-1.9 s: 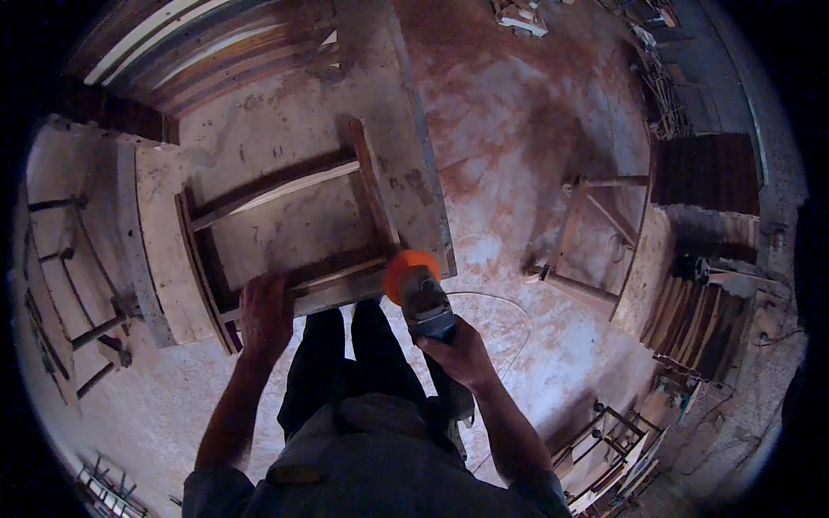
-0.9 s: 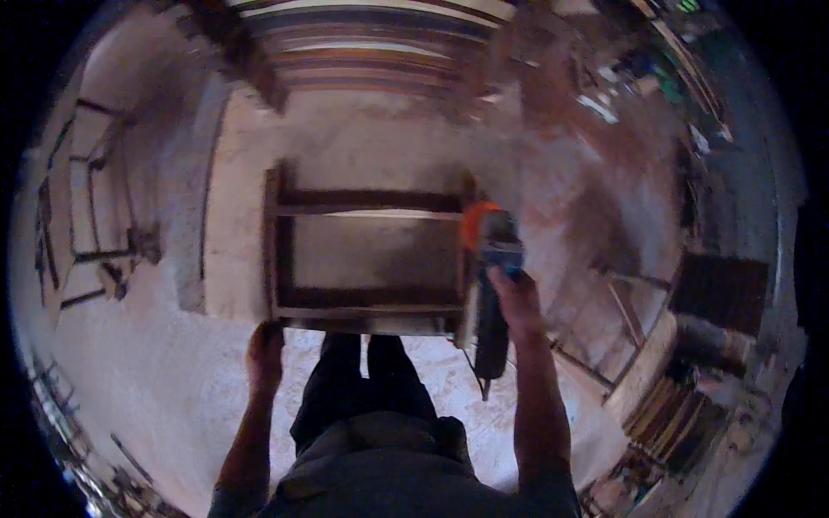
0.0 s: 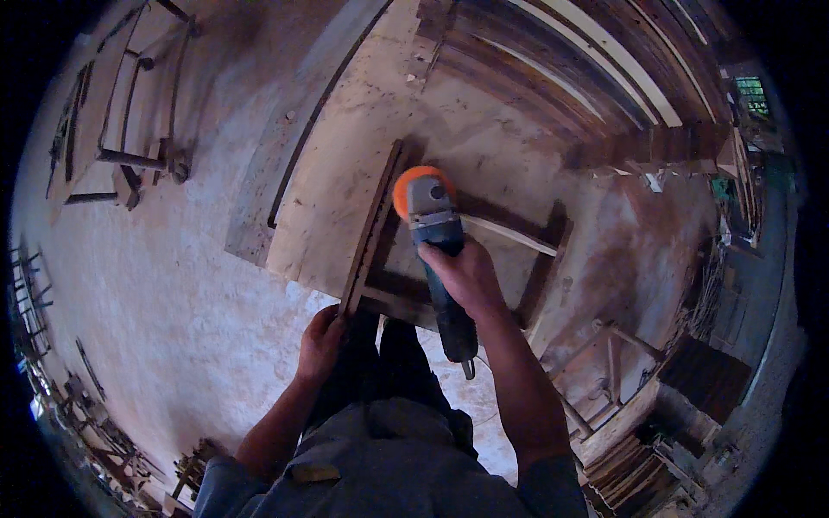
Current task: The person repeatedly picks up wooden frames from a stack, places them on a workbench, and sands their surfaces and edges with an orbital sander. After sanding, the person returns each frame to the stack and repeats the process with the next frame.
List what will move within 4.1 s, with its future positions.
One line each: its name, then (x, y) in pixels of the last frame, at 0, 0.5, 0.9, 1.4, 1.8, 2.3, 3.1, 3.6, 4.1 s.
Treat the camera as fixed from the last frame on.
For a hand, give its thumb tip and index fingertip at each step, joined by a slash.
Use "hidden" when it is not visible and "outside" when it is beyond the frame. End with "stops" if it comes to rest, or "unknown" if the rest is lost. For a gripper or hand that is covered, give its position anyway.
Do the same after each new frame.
handheld sander with orange disc: (437, 233) (402, 317) (404, 311) (470, 332) (523, 409) (523, 446) (494, 492) (536, 485) (534, 478)
wooden frame with pale-streaked rail: (453, 262) (453, 262) (453, 262) (453, 262) (470, 264) (499, 295) (722, 386) (731, 403) (725, 399)
left hand: (341, 319)/(344, 309) (315, 314)/(324, 309) (307, 314)/(311, 310) (327, 278)/(320, 262) (376, 253)/(359, 221) (358, 254)/(347, 253) (714, 352)/(708, 348) (751, 383)/(747, 376) (748, 383)/(743, 378)
right hand: (419, 249)/(437, 249) (400, 347)/(411, 318) (399, 345)/(410, 310) (455, 362)/(471, 341) (509, 424)/(508, 416) (517, 453)/(508, 446) (492, 493)/(484, 486) (537, 485)/(527, 477) (534, 480)/(525, 474)

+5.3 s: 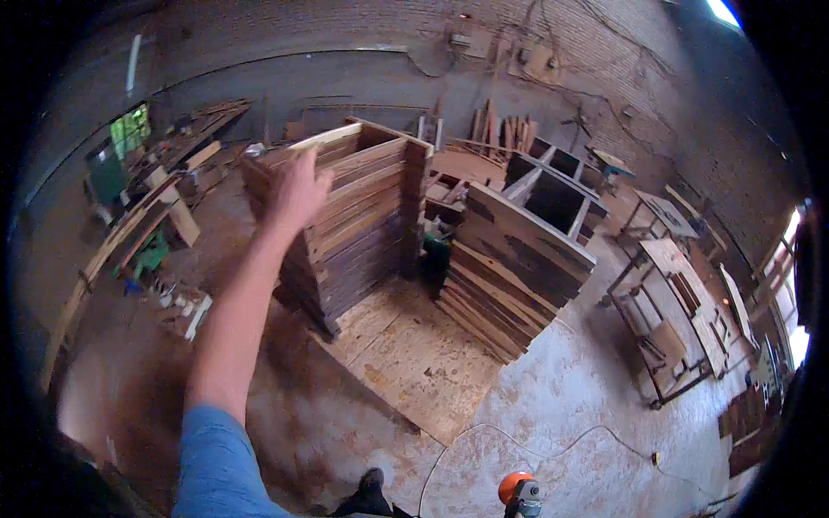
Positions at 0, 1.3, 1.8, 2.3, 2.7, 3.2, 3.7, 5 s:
handheld sander with orange disc: (523, 497) outside outside outside outside outside outside outside
right hand: (516, 516)/outside outside outside outside outside outside outside outside

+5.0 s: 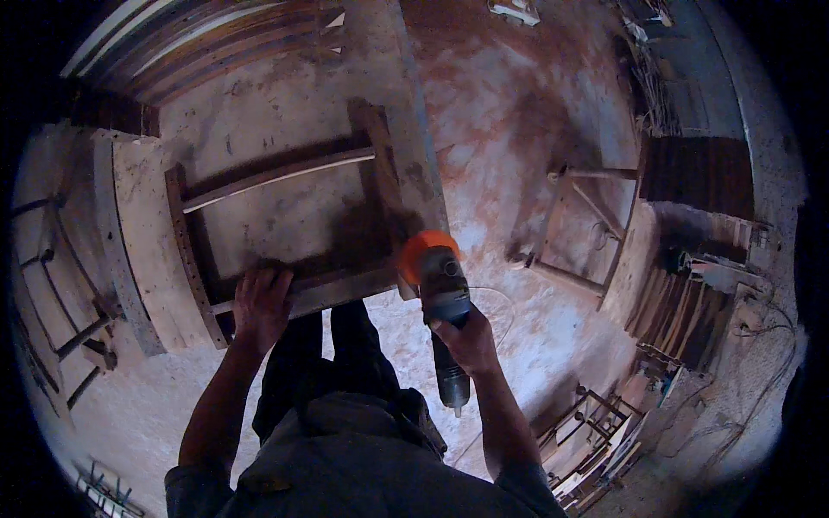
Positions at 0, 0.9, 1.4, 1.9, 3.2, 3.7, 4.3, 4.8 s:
handheld sander with orange disc: (443, 294) (434, 194) (368, 200) (226, 225) (242, 248) (283, 324) (263, 332) (383, 275)
wooden frame with light crossbar: (293, 233) (293, 238) (281, 235) (290, 232) (278, 242) stops
left hand: (289, 299)/(286, 273) (231, 327)/(216, 310) (247, 337)/(224, 322) (256, 344)/(234, 326) (259, 379)/(248, 370) (259, 380)/(247, 371) (242, 371)/(230, 361) (286, 332)/(276, 312)
right hand: (429, 322)/(439, 310) (423, 202)/(426, 208) (353, 221)/(369, 209) (216, 252)/(240, 235) (245, 284)/(258, 258) (293, 360)/(293, 318) (270, 365)/(272, 325) (377, 315)/(386, 289)

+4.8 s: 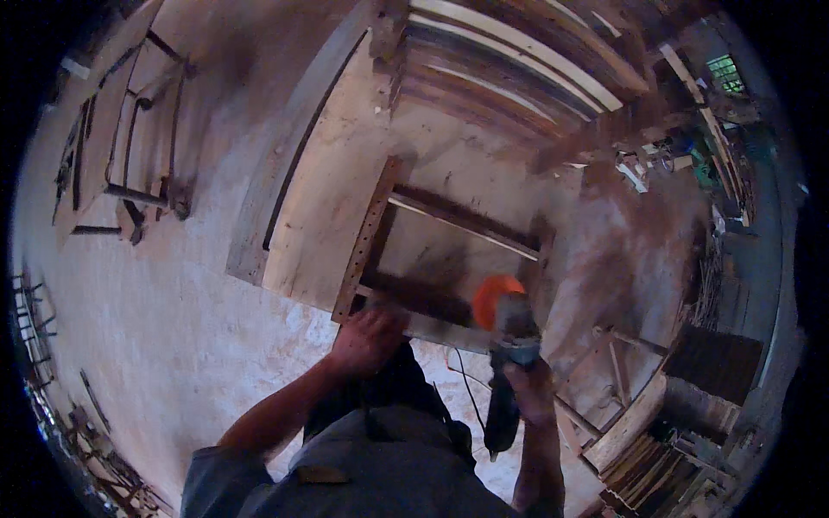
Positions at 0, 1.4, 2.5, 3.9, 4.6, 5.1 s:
handheld sander with orange disc: (514, 339) (526, 384) (532, 338) (400, 232) (388, 330) (387, 328)
wooden frame with light crossbar: (440, 272) (418, 261) (437, 267) (437, 262) (430, 266) (430, 266)
left hand: (395, 341)/(401, 322) (427, 216)/(436, 198) (336, 311)/(321, 283) (339, 334)/(336, 319) (309, 333)/(315, 328) (295, 329)/(297, 323)
right hand: (502, 364)/(505, 350) (515, 402)/(515, 391) (520, 354)/(520, 348) (391, 251)/(405, 252) (390, 359)/(401, 331) (386, 356)/(400, 329)

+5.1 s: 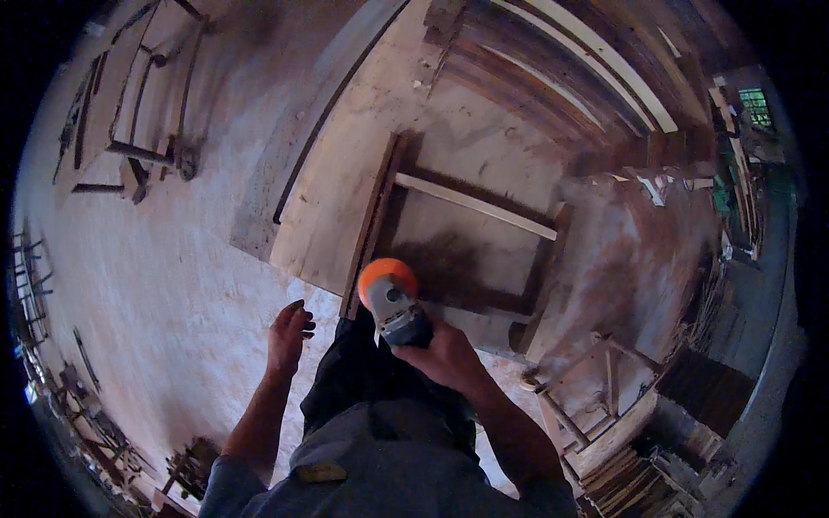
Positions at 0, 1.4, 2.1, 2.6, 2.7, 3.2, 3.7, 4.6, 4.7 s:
handheld sander with orange disc: (402, 320) (520, 484) (508, 512) (513, 509) (513, 507) (538, 507) (537, 500) stops
wooden frame with light crossbar: (453, 259) (528, 280) (743, 420) (728, 428) (729, 423) (729, 431) (726, 438) (733, 436) (733, 436)
left hand: (301, 310)/(303, 301) (447, 256)/(435, 260) (755, 380)/(748, 374) (748, 399)/(744, 393) (749, 398)/(745, 392) (748, 403)/(747, 393) (723, 423)/(728, 415) (709, 408)/(713, 403) (682, 381)/(686, 373)
right hand: (399, 350)/(415, 322) (515, 484)/(503, 477) (509, 512)/(502, 507) (513, 509)/(503, 501) (512, 508)/(502, 500) (540, 510)/(526, 502) (537, 503)/(526, 497) (534, 505)/(523, 495) (538, 501)/(528, 491)

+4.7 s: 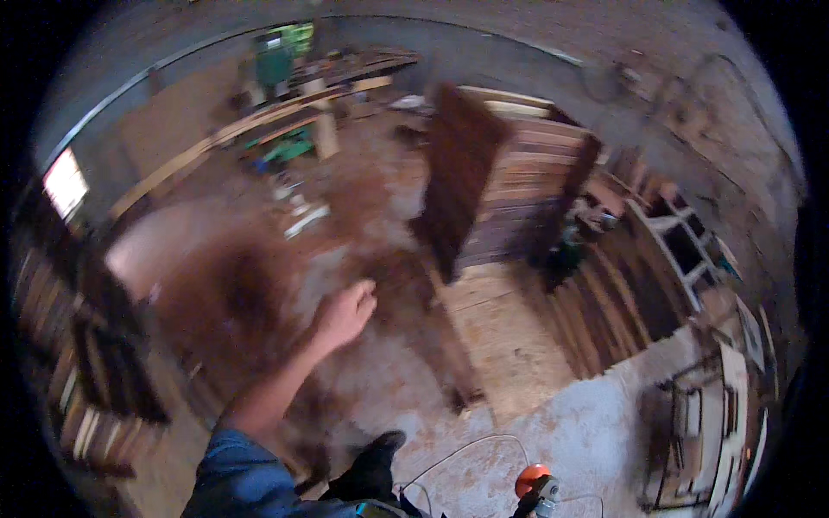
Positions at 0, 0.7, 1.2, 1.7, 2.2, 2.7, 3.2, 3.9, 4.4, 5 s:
handheld sander with orange disc: (539, 493) (433, 499) (359, 513) (345, 499) (347, 504) outside outside (235, 479) (239, 471) outside
brown wooden frame: hidden (66, 407) (74, 397) (82, 434) (195, 512) outside outside outside outside outside
left hand: (370, 302)/(368, 289) (101, 446)/(89, 435) (90, 424)/(84, 412) (112, 466)/(106, 454) outside outside outside outside outside outside
right hand: (534, 503)/(520, 506) outside/(438, 517) outside outside outside/(349, 513) outside outside (234, 492)/(246, 488) (237, 482)/(251, 478) outside

